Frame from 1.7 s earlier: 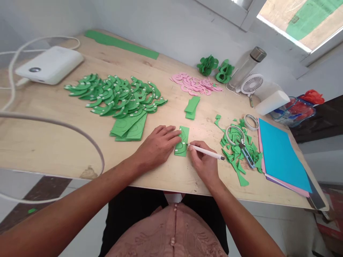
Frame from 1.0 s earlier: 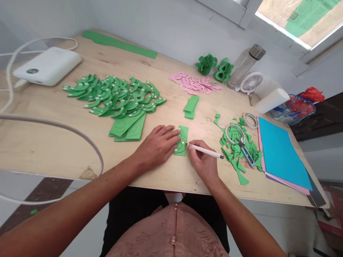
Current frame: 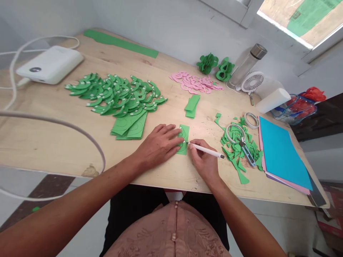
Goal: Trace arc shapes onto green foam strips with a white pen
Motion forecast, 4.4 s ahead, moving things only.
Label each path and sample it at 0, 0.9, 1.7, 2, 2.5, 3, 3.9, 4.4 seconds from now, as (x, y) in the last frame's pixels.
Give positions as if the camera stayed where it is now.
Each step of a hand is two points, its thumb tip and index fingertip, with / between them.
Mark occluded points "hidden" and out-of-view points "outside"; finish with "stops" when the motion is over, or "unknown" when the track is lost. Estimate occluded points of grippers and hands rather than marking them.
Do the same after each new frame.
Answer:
white pen: (206, 151) (207, 153) (207, 156) (207, 157) (207, 158) (207, 159) (210, 160) (196, 170)
right hand: (192, 146)/(189, 146) (192, 148)/(189, 149) (192, 151)/(189, 151) (191, 152)/(189, 152) (191, 153)/(188, 153) (190, 154)/(188, 154) (193, 153)/(189, 149) (187, 155)/(180, 146)

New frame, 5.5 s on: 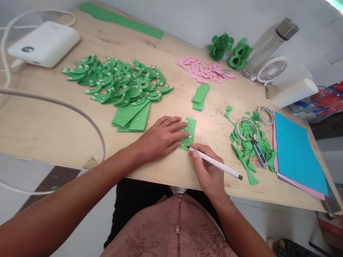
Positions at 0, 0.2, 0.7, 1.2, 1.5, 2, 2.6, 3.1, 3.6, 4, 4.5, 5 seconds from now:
white pen: (215, 163) (210, 161) (206, 162) (205, 163) (206, 164) (207, 164) (206, 163) (207, 163) (209, 163) (210, 163) (212, 163) (215, 162)
right hand: (195, 152)/(190, 147) (189, 152)/(187, 151) (188, 152)/(184, 152) (187, 152)/(183, 152) (187, 152)/(184, 153) (189, 153)/(185, 152) (188, 152)/(184, 153) (189, 152)/(185, 153) (191, 153)/(187, 153) (193, 152)/(189, 152) (195, 152)/(191, 152) (196, 151)/(193, 150)

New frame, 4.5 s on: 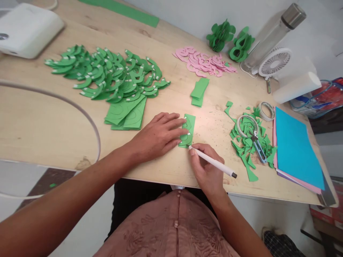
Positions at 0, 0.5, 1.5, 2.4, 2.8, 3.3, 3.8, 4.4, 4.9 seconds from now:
white pen: (212, 161) (215, 160) (207, 165) (206, 163) (204, 156) (203, 158) (210, 145) (205, 149) (208, 147)
right hand: (194, 150)/(190, 150) (196, 150)/(192, 148) (195, 148)/(189, 138) (194, 146)/(187, 135) (192, 141)/(186, 132) (192, 142)/(185, 133) (191, 136)/(188, 134) stops

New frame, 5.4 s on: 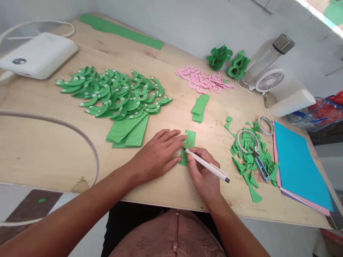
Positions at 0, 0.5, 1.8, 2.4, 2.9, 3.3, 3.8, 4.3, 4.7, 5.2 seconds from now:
white pen: (207, 166) (205, 165) (206, 166) (209, 164) (207, 165) (208, 167) (210, 168) (211, 170) (212, 172) (212, 174)
right hand: (190, 156)/(187, 154) (189, 155)/(186, 153) (190, 155)/(185, 153) (191, 155)/(188, 153) (191, 155)/(187, 154) (192, 156)/(188, 154) (193, 158)/(190, 156) (194, 159)/(191, 157) (195, 160)/(192, 159) (195, 162)/(191, 161)

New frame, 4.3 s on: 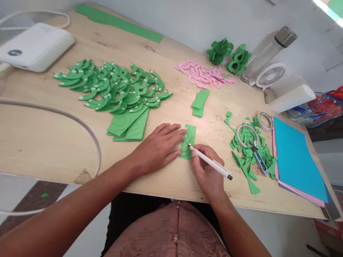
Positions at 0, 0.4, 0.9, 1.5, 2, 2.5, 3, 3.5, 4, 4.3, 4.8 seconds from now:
white pen: (211, 162) (212, 165) (212, 167) (211, 168) (213, 170) (208, 172) (211, 160) (210, 159) (210, 160) (211, 159) (214, 159)

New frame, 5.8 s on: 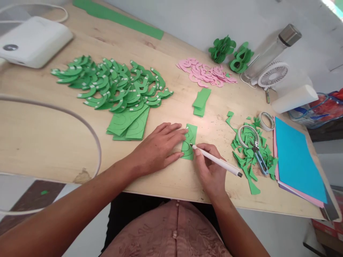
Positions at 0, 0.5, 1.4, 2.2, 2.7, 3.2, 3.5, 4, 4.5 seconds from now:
white pen: (217, 160) (210, 168) (197, 166) (199, 166) (205, 170) (211, 169) (211, 167) (199, 160) (192, 170)
green curved template with white tips: (186, 144) (186, 144) (186, 144) (187, 148) (191, 155) (198, 153) (195, 153) (188, 147) (186, 149)
left hand: (181, 152)/(186, 143) (181, 152)/(185, 144) (180, 145)/(182, 141) (180, 147)/(182, 149) (183, 154)/(185, 155) (182, 158)/(185, 158) (179, 159)/(184, 157) (176, 155)/(181, 157) (176, 155)/(181, 153)
right hand: (198, 151)/(195, 149) (200, 151)/(194, 141) (194, 154)/(190, 142) (195, 153)/(193, 141) (197, 154)/(197, 146) (203, 153)/(204, 144) (200, 152)/(202, 144) (195, 146)/(193, 137) (188, 159)/(187, 145)

